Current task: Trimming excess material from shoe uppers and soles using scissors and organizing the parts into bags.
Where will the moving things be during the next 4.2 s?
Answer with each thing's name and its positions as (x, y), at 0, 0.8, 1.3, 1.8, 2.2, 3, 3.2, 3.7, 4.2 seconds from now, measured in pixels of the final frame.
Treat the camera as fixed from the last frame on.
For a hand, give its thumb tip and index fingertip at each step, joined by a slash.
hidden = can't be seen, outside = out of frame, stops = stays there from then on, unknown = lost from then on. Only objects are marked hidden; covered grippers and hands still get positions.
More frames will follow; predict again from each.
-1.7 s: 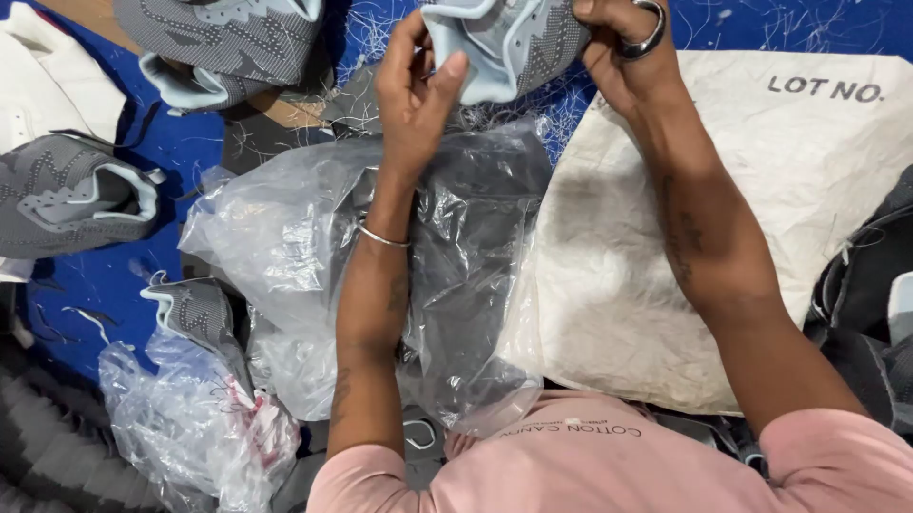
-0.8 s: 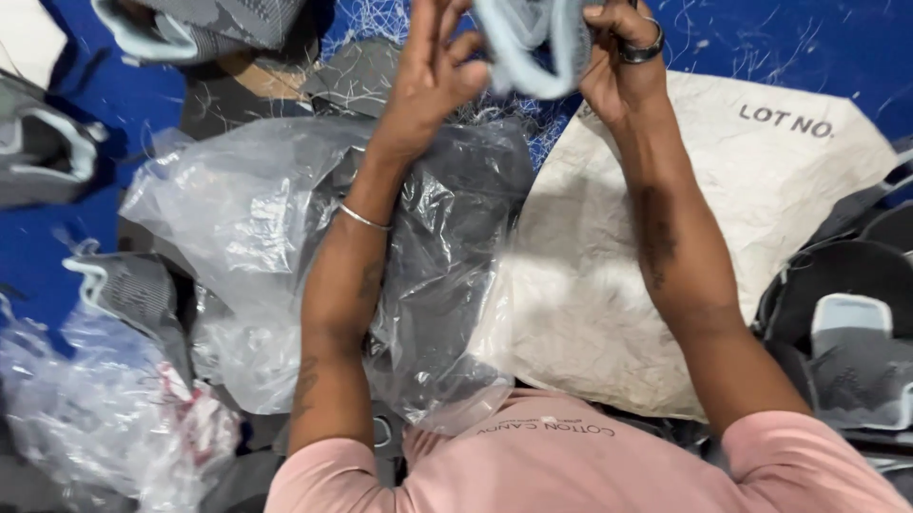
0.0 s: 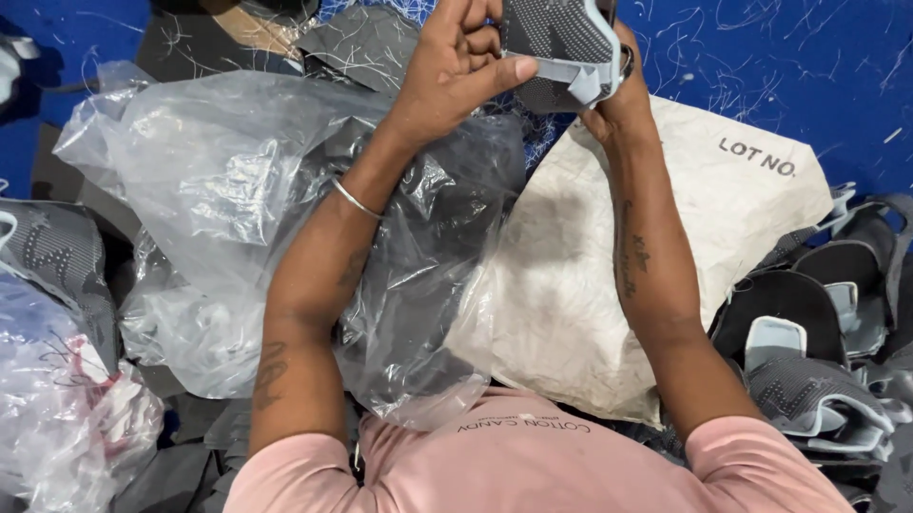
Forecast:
grey knit shoe upper with light blue lining: (559, 50) (431, 42) (909, 270) hidden hidden hidden hidden hidden hidden
large metal scissors: (626, 57) outside outside outside outside (489, 160) (462, 194) (458, 173) (475, 183)
crumpled clear plastic bag: (292, 228) (292, 228) (292, 228) (322, 201) (359, 197) (384, 210) (396, 202) (402, 217) (386, 249)
left hand: (526, 70)/(506, 15) (393, 40)/(366, 3) (740, 360)/(762, 347) (457, 276)/(417, 223) (473, 285)/(473, 271) (420, 219)/(410, 184) (369, 167)/(313, 140) (387, 249)/(341, 227) (315, 166)/(287, 158)
right hand: (581, 22)/(558, 9) (516, 34)/(535, 0) (435, 58)/(460, 9) (521, 4)/outside (524, 33)/outside (489, 186)/(502, 145) (484, 209)/(481, 170) (500, 201)/(486, 158) (502, 207)/(479, 160)

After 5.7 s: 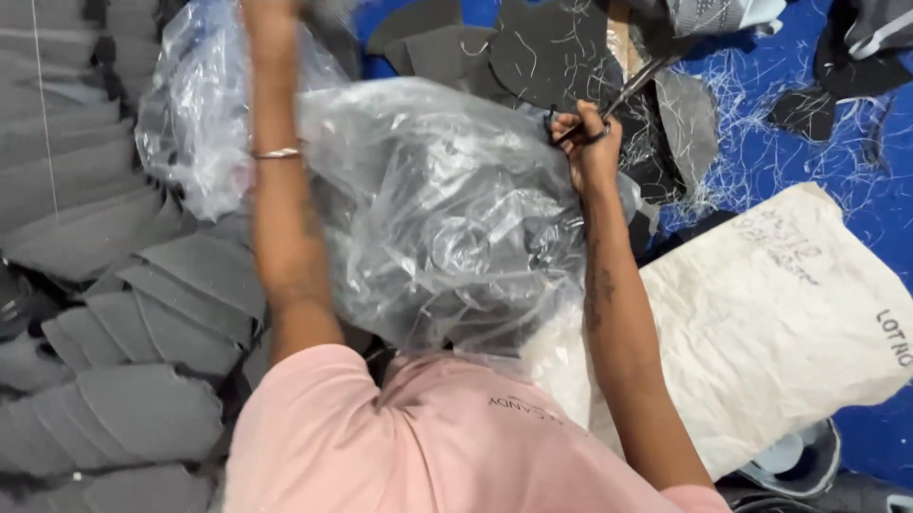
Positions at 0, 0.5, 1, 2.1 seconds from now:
large metal scissors: (616, 103) (626, 123) (656, 97) (648, 109)
right hand: (585, 106)/(580, 108) (610, 114)/(604, 119) stops

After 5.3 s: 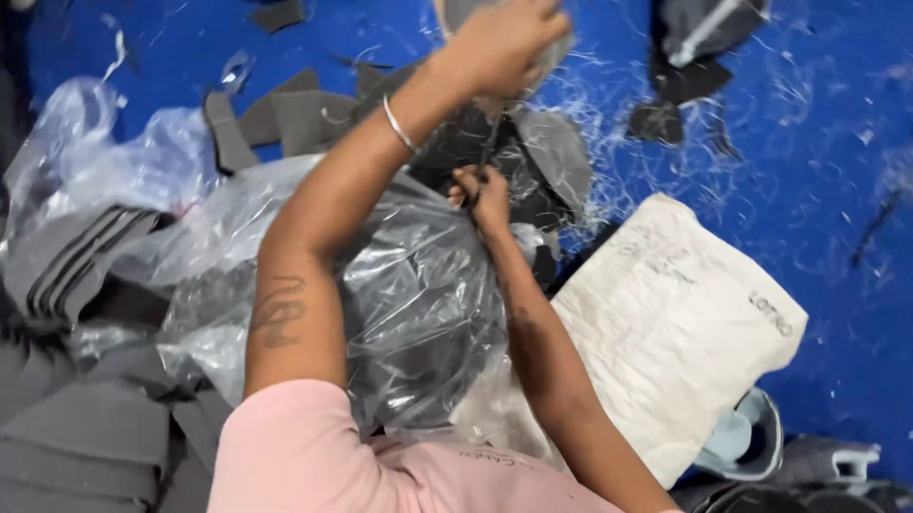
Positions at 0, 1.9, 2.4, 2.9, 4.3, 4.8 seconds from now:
large metal scissors: (485, 154) hidden outside (635, 153) (508, 114) outside
bunch of white shoe uppers: hidden hidden outside (381, 26) (316, 15) (316, 15)
left hand: (520, 66)/(530, 35) (455, 114)/(464, 104) (447, 112)/(456, 101) (423, 119)/(428, 119) unknown

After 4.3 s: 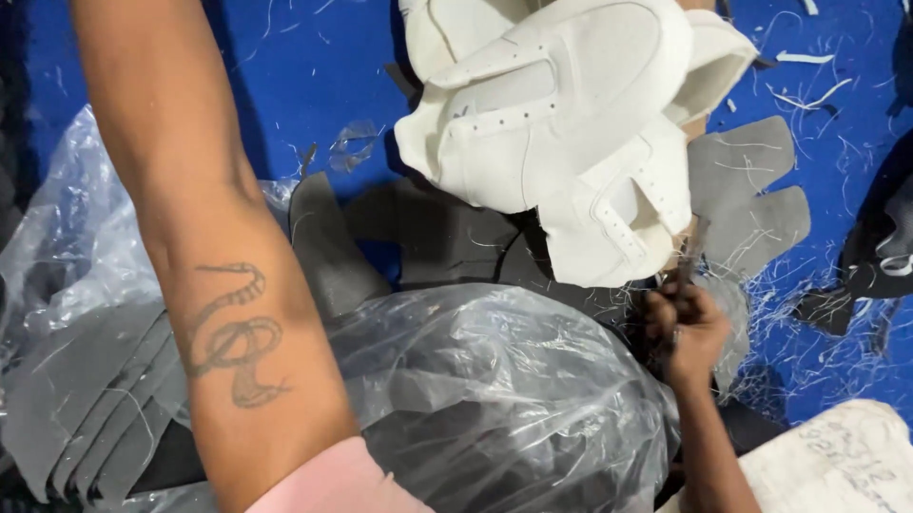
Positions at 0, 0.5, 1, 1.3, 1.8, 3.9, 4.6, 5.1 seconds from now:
large metal scissors: (682, 282) (575, 13) (586, 4) (584, 50) hidden hidden hidden hidden
bunch of white shoe uppers with red heel tabs: hidden hidden outside outside (563, 249) outside stops
large plastic bag full of grey parts: hidden hidden outside outside outside (389, 190) (552, 273) (528, 144)
right hand: (657, 297)/(671, 293) (556, 0)/outside (535, 50)/(580, 38) (534, 80)/(571, 70) (595, 95)/(597, 75) (682, 176)/(675, 149) (693, 322)/(692, 305) (725, 343)/(818, 319)

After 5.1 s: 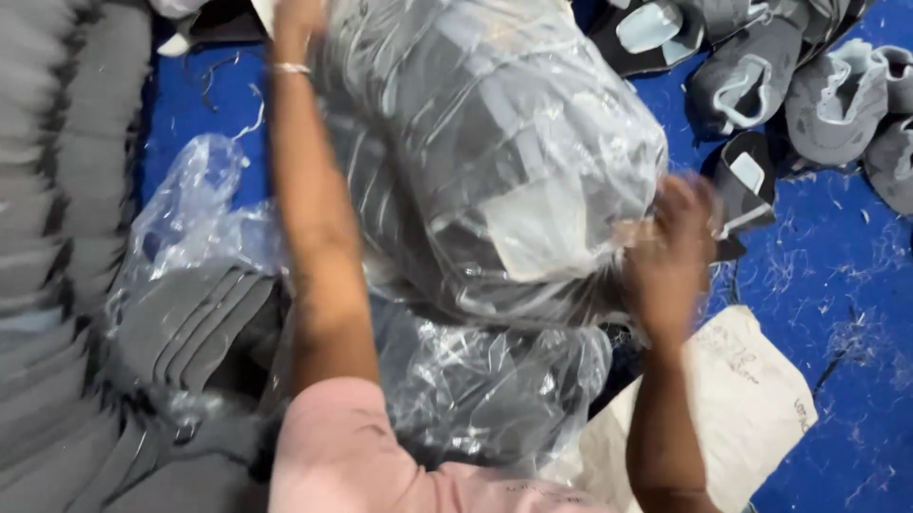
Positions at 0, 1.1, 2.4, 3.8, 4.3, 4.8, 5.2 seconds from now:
large metal scissors: hidden hidden hidden (580, 220) (572, 227) (564, 234) (568, 209)
large plastic bag full of grey parts: (492, 157) (546, 195) hidden hidden hidden hidden hidden
left hand: outside (400, 136)/(356, 160) (367, 299)/(355, 287) (385, 17)/(383, 22) unknown
right hand: (633, 223)/(683, 189) (561, 209)/(578, 178) (616, 323)/(619, 306) (566, 236)/(581, 228) (573, 231)/(585, 226) (554, 242)/(565, 235) (551, 240)/(567, 236)

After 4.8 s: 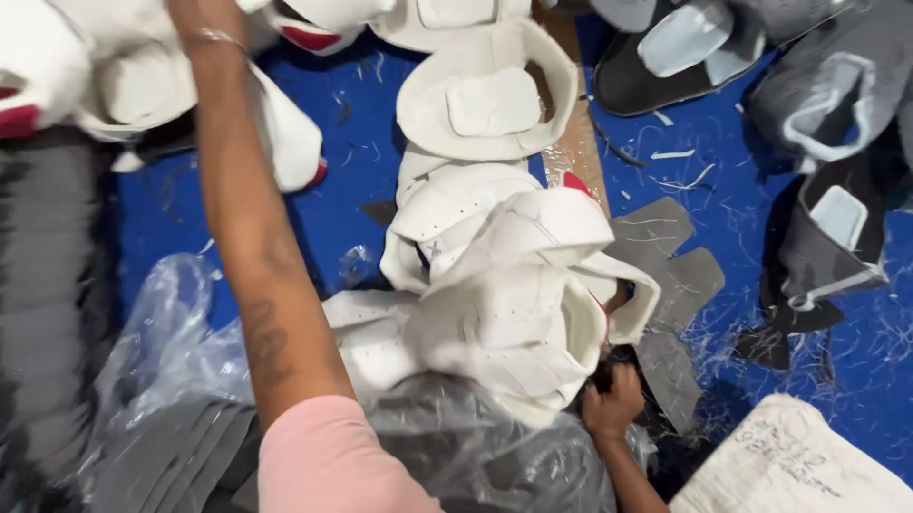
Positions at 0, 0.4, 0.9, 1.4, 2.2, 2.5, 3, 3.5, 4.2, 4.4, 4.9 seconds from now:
large metal scissors: (605, 368) (608, 334) hidden hidden outside outside outside outside outside outside outside
bunch of white shoe uppers with red heel tabs: (506, 313) (506, 313) (506, 313) (506, 313) outside outside outside outside outside hidden hidden
white shoe upper with cream lining: hidden (352, 212) outside outside outside outside outside outside outside outside outside
white shoe upper: hidden (527, 203) outside outside outside outside outside outside outside stops
right hand: (593, 378)/(606, 370) (589, 369)/(609, 366) (629, 422)/(640, 403) outside outside outside outside outside outside outside outside

